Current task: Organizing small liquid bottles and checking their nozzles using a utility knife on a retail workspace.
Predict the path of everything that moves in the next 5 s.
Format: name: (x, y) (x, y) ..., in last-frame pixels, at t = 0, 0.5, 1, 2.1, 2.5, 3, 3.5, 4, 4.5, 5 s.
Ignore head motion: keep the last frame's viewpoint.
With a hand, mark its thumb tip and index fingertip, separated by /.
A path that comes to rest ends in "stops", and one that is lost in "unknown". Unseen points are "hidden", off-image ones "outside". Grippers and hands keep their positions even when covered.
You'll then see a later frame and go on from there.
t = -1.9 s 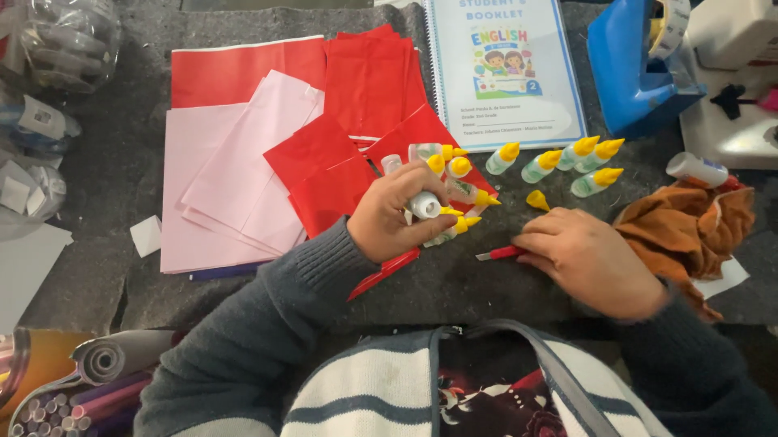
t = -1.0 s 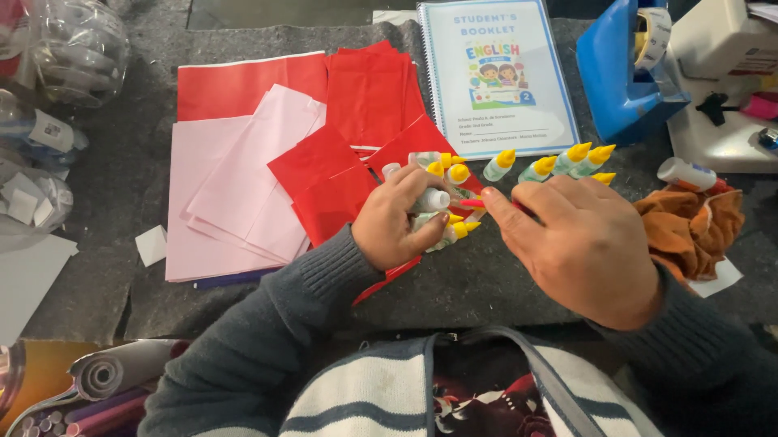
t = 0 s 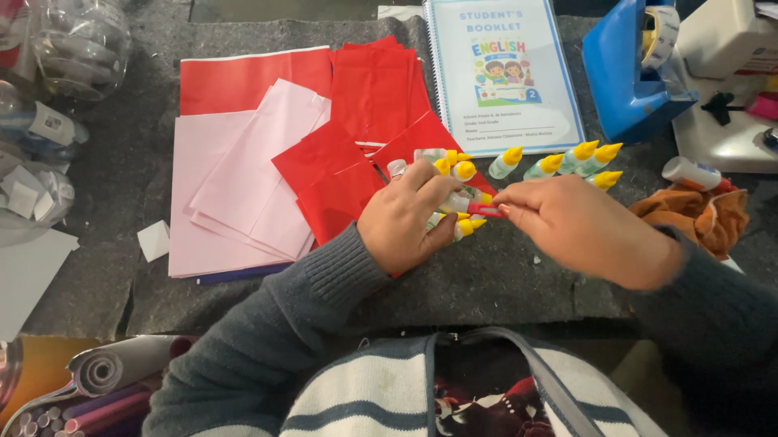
small clear bottle with white neck: (451, 203) (447, 193) (426, 189) (448, 213) (448, 212) (444, 205) (440, 198) (426, 207) (425, 219) (424, 221)
red utility knife: (487, 210) (484, 218) (506, 208) (485, 222) (486, 230) (486, 231) (499, 223) (492, 226) (515, 223) (522, 235)
left hand: (452, 222)/(459, 184) (447, 211)/(451, 175) (441, 208)/(442, 180) (450, 225)/(467, 202) (449, 226)/(465, 201) (448, 221)/(460, 197) (444, 215)/(451, 185) (456, 231)/(460, 206) (449, 231)/(449, 221) (450, 236)/(448, 225)
right hand: (503, 214)/(498, 204) (498, 226)/(472, 244) (520, 225)/(521, 199) (501, 237)/(492, 217) (506, 241)/(491, 244) (505, 246)/(492, 252) (517, 242)/(503, 246) (492, 247)/(500, 223) (528, 245)/(527, 224) (480, 234)/(475, 222)

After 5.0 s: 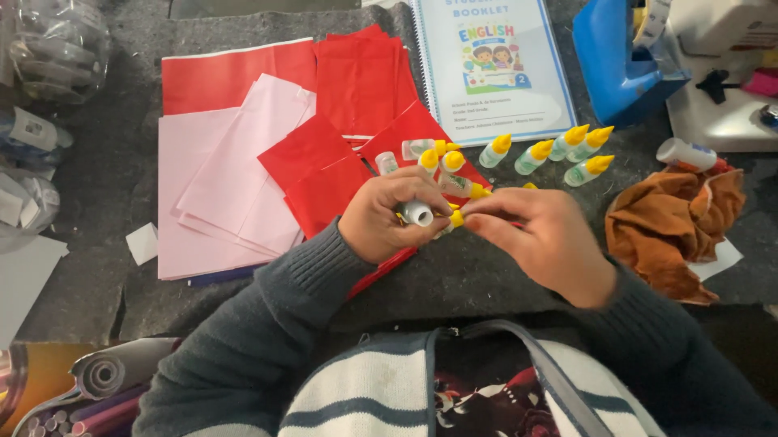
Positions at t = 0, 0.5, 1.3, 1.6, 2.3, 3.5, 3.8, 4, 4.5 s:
small clear bottle with white neck: (416, 212) (419, 195) (470, 251) (472, 253) (462, 250) stops
yellow nozzle cap: (530, 187) (530, 187) (530, 187) (539, 190) (475, 218) (449, 203) (452, 215) (452, 217) (456, 208)
red utility knife: (515, 223) (531, 225) stops
left hand: (445, 227)/(442, 216) (445, 214)/(436, 187) (467, 272)/(482, 242) (465, 269)/(481, 243) (453, 217)/(470, 195) (447, 228)/(443, 220) (437, 228)/(433, 225) (438, 227)/(435, 226) (438, 209)/(445, 226)
right hand: (475, 224)/(469, 212) (545, 187)/(552, 220) (538, 201)/(549, 179) (532, 203)/(542, 182) (478, 233)/(483, 208) (456, 217)/(459, 232) (446, 228)/(448, 222) (445, 232)/(448, 213) (456, 223)/(456, 193)

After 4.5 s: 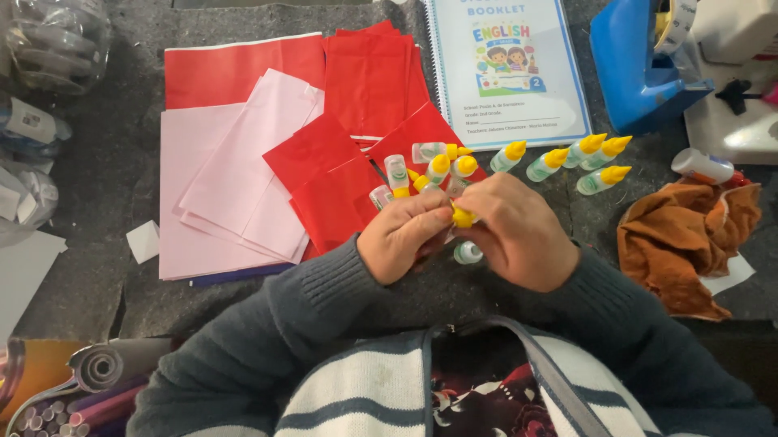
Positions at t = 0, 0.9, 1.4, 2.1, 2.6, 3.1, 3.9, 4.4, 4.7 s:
yellow nozzle cap: (462, 217) (456, 236) (444, 254) (442, 297) (439, 237) (441, 218) (459, 190) (461, 206) (454, 221)
left hand: (443, 215)/(449, 233) (455, 249)/(458, 217) (463, 277)/(441, 247) (453, 314)/(431, 286) (450, 259)/(438, 242) (452, 233)/(436, 205) (438, 176)/(440, 214) (465, 226)/(466, 189) (465, 235)/(455, 198)
right hand: (460, 231)/(462, 202) (469, 239)/(462, 246) (453, 252)/(445, 260) (460, 293)/(476, 308) (458, 231)/(458, 261) (454, 197)/(447, 232) (483, 173)/(468, 207) (475, 195)/(471, 225) (471, 213)/(458, 228)

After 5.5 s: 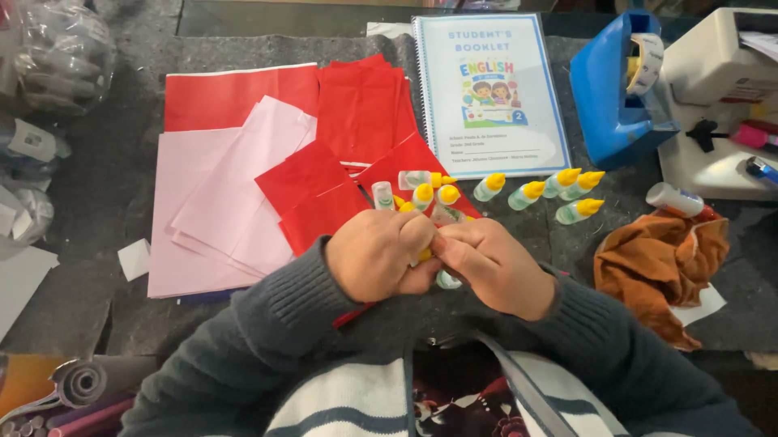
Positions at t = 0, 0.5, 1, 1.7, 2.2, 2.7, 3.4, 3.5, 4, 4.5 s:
yellow nozzle cap: (425, 254) (442, 253) (432, 229) (404, 225) (429, 206) (434, 229) (442, 231) (442, 235) (447, 248) (422, 268)
left hand: (438, 266)/(420, 243) (442, 237)/(445, 245) (426, 201)/(426, 246) (405, 206)/(396, 243) (430, 220)/(430, 206) (438, 248)/(442, 212) (444, 255)/(432, 230) (442, 262)/(434, 237) (441, 268)/(431, 247) (421, 281)/(419, 265)
right hand: (444, 246)/(443, 272) (456, 233)/(457, 260) (433, 239)/(456, 232) (456, 224)/(470, 218) (446, 218)/(446, 196) (446, 227)/(433, 199) (433, 237)/(452, 236) (428, 246)/(449, 241) (430, 257)/(450, 254) (442, 260)/(454, 276)

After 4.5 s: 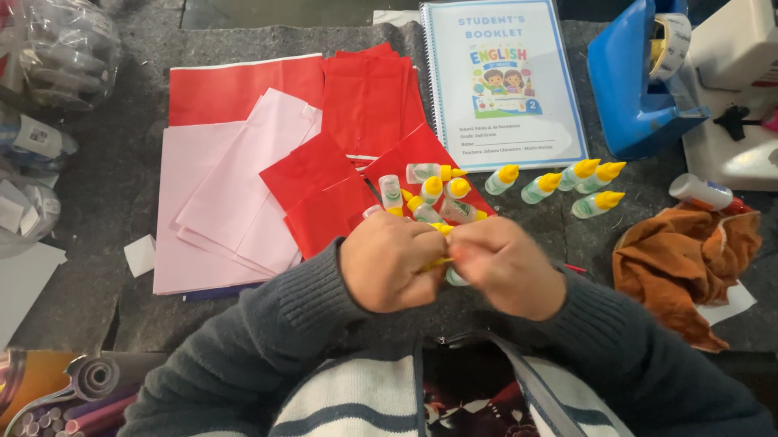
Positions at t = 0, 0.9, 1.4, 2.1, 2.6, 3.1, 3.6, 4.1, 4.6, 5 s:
yellow nozzle cap: (435, 262) (441, 227) (443, 229) (446, 232) (451, 233) (445, 242) (442, 245) (433, 232) (441, 231) (445, 232)
left hand: (435, 276)/(433, 259) (458, 248)/(454, 225) (461, 246)/(451, 226) (459, 245)/(441, 220) (460, 247)/(454, 217) (458, 256)/(461, 263) (454, 261)/(450, 266) (451, 252)/(434, 234) (457, 251)/(435, 223) (457, 238)/(431, 226)
right hand: (456, 253)/(469, 270) (455, 239)/(455, 222) (458, 217)/(466, 212) (466, 235)/(466, 219) (472, 235)/(474, 224) (471, 247)/(473, 234) (474, 245)/(479, 243) (501, 207)/(502, 212) (472, 220)/(462, 218) (464, 228)/(459, 221)

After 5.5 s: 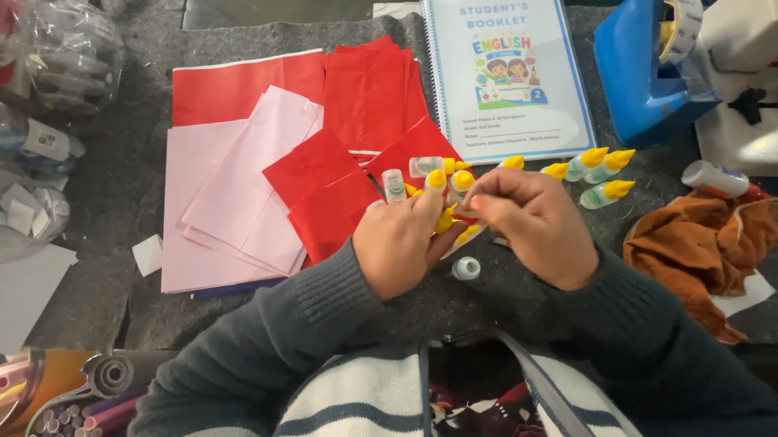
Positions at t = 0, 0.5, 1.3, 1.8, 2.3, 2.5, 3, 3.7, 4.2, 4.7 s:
yellow nozzle cap: (444, 221) (446, 228) (449, 226) (444, 221) (440, 214) (438, 216) (441, 227) (449, 225) (459, 231) (448, 227)
left hand: (462, 225)/(435, 210) (454, 235)/(438, 216) (460, 238)/(439, 219) (460, 234)/(437, 211) (450, 229)/(455, 205) (451, 229)/(465, 207) (455, 244)/(487, 221) (456, 231)/(462, 208) stops
right hand: (480, 202)/(469, 209) (470, 233)/(462, 219) (469, 219)/(469, 208) (490, 206)/(488, 200) (490, 215)/(494, 217) (498, 210)/(510, 205) (522, 197)/(522, 177) (467, 240)/(474, 230) (467, 253)/(478, 240) (506, 222)/(500, 214)

